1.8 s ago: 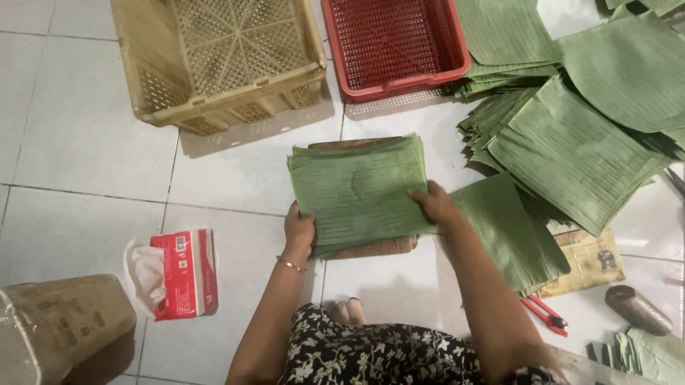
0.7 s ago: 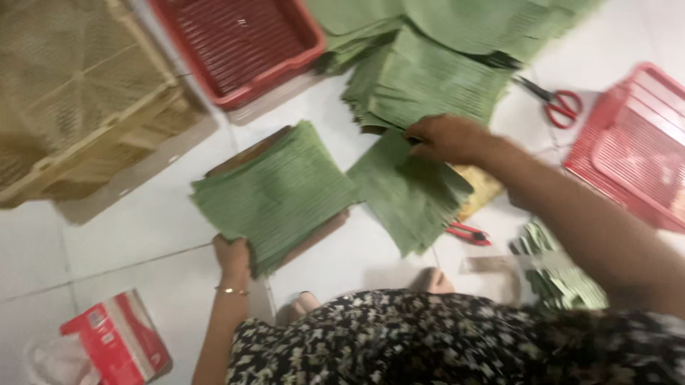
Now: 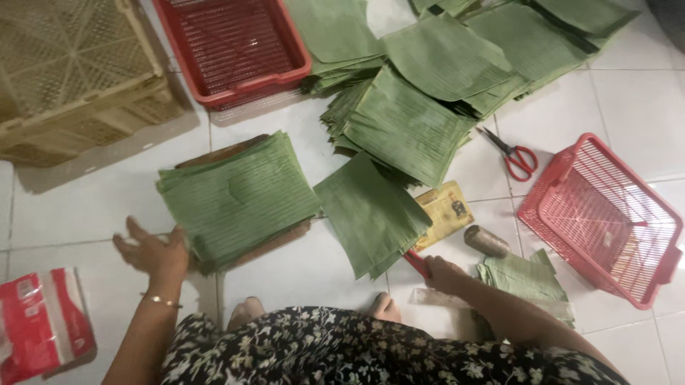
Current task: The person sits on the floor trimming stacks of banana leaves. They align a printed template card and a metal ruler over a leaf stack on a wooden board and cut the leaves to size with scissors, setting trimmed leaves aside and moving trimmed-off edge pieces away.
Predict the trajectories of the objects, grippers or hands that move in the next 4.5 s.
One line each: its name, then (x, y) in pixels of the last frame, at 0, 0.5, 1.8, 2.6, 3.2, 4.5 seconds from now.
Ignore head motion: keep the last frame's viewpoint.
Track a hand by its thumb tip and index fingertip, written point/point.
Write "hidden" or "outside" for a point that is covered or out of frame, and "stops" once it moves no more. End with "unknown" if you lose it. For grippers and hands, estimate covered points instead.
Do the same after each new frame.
red utility knife: (418, 264) (318, 173) (229, 176) (231, 168) (227, 165) (239, 170)
left hand: (183, 227)/(127, 216) (281, 173)/(309, 176) (223, 183)/(248, 201) (230, 194)/(247, 169) (235, 192)/(247, 173) (243, 199)/(245, 190)
right hand: (425, 275)/(427, 265) (330, 209)/(330, 192) (232, 222)/(215, 198) (238, 191)/(226, 170) (230, 190)/(221, 169) (239, 187)/(255, 193)

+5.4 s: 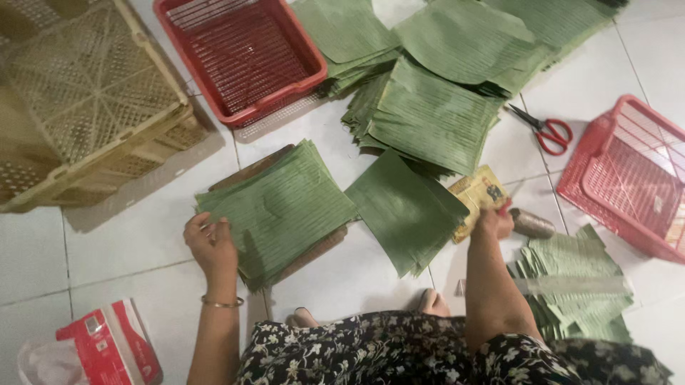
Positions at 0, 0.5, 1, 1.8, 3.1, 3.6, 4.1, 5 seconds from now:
red utility knife: (503, 206) (500, 209) (462, 195) (410, 181) (432, 196) (548, 163) (517, 218) (358, 209)
yellow printed template card: (477, 199) (477, 199) (477, 199) (477, 199) (477, 199) (477, 199) (477, 202) (293, 229)
thin stack of dark banana leaves: (407, 211) (407, 211) (407, 211) (407, 219) (429, 116) stops
single small banana leaf piece: hidden hidden hidden hidden (404, 221) (493, 157) (521, 156) (521, 156)
left hand: (226, 219)/(210, 213) (229, 234)/(229, 242) (235, 235)/(238, 236) (243, 227)/(237, 232) (242, 228)/(230, 232) (241, 231)/(228, 233) (241, 230)/(231, 234) (227, 235)/(223, 237)
right hand: (485, 192)/(497, 195) (466, 200)/(484, 220) (460, 192)/(465, 188) (418, 190)/(418, 179) (428, 205)/(437, 189) (523, 169)/(523, 163) (497, 202)/(517, 224) (347, 231)/(346, 215)

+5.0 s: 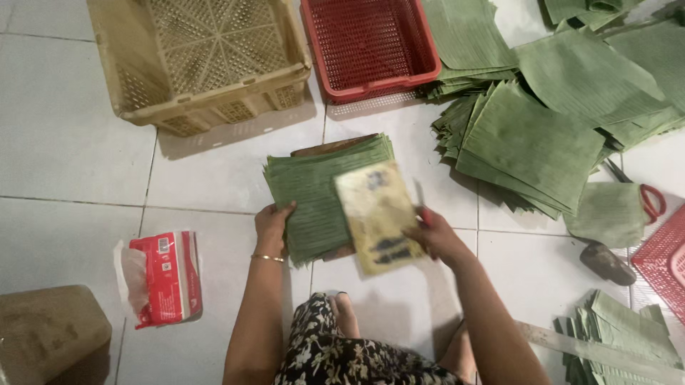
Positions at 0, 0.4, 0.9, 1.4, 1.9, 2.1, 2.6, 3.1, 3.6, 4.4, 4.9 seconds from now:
red utility knife: (426, 216) (384, 190) (377, 192) (377, 193) (375, 195) (374, 195) (375, 196) (414, 195) (381, 200) (459, 172) (381, 180)
yellow printed template card: (380, 217) (352, 190) stops
left hand: (294, 203)/(288, 203) (290, 206)/(288, 203) (292, 207)/(291, 204) (285, 203)/(290, 203) (294, 195)/(271, 187) (346, 210)/(337, 176) (355, 222)/(347, 180) (341, 220)/(350, 178) (355, 231)/(347, 181) (352, 229)/(356, 178) (361, 234)/(358, 180)
right hand: (410, 234)/(410, 219) (375, 203)/(384, 187) (370, 204)/(380, 194) (370, 205)/(380, 196) (367, 205)/(376, 197) (366, 205)/(375, 197) (371, 202)/(382, 196) (400, 201)/(410, 202) (372, 211)/(382, 194) (447, 176)/(451, 174) (373, 195)/(386, 190)

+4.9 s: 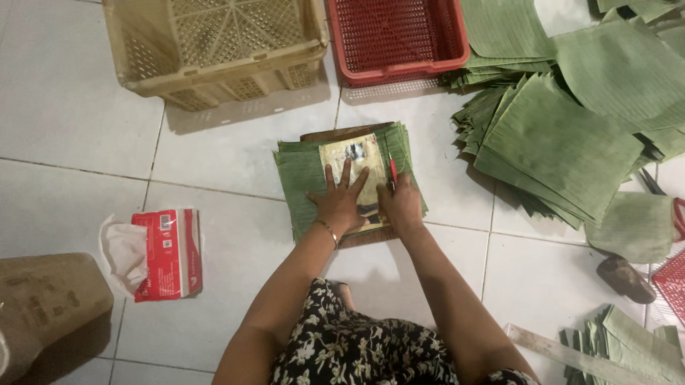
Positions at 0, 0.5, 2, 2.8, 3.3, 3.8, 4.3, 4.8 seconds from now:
red utility knife: (393, 171) (390, 174) (382, 168) (381, 160) (386, 187) (389, 173) (383, 168) (391, 206)
right hand: (383, 186)/(397, 182) (380, 192)/(392, 186) (378, 178)/(389, 172) (377, 171)/(387, 166) (383, 197)/(391, 189) (385, 185)/(398, 178) (379, 180)/(389, 173) (388, 215)/(395, 209)

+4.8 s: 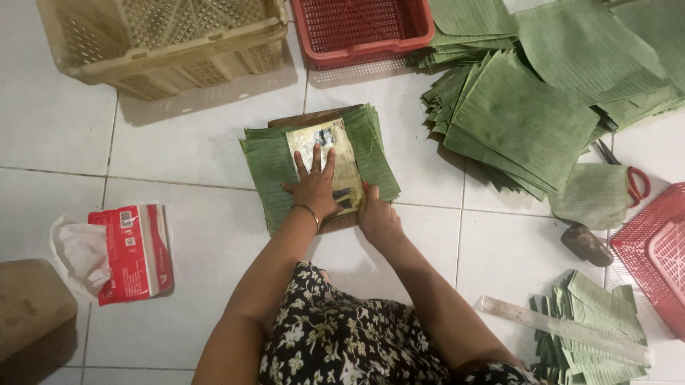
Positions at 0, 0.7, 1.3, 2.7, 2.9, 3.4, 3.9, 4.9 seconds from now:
red utility knife: (365, 189) (380, 237) (357, 146) (386, 235) (370, 167) (353, 141) (363, 171) (358, 140)
right hand: (363, 198)/(369, 192) (377, 247)/(384, 240) (355, 157)/(367, 152) (384, 244)/(394, 237) (367, 187)/(376, 179) (349, 153)/(357, 153) (362, 182)/(369, 177) (355, 148)/(367, 147)

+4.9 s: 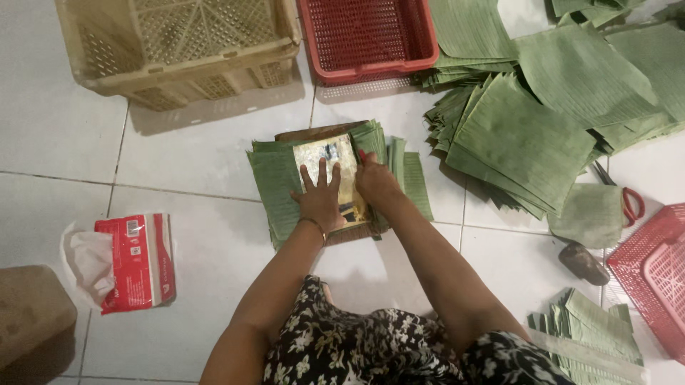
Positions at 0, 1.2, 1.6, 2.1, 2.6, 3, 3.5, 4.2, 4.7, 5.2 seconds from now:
red utility knife: (363, 157) (380, 185) (357, 149) (361, 166) (391, 272) stops
bunch of banana leaf edge strips: (408, 180) (408, 180) (408, 180) (408, 180) (408, 180) (420, 186) (425, 178) stops
left hand: (344, 223)/(338, 164) (342, 223)/(338, 164) (343, 223)/(338, 165) (342, 221)/(338, 164) (345, 223)/(342, 163) (348, 205)/(370, 168) (335, 208)/(369, 172) (340, 215)/(367, 173) (339, 205)/(367, 173) (341, 211)/(367, 173)
right hand: (359, 164)/(371, 163) (377, 199)/(384, 197) (356, 157)/(366, 154) (361, 179)/(369, 168) (394, 255)/(402, 259) (411, 192)/(430, 185) (404, 176)/(419, 173) (405, 165)/(396, 167) (398, 165)/(385, 169) (393, 164)/(384, 174)

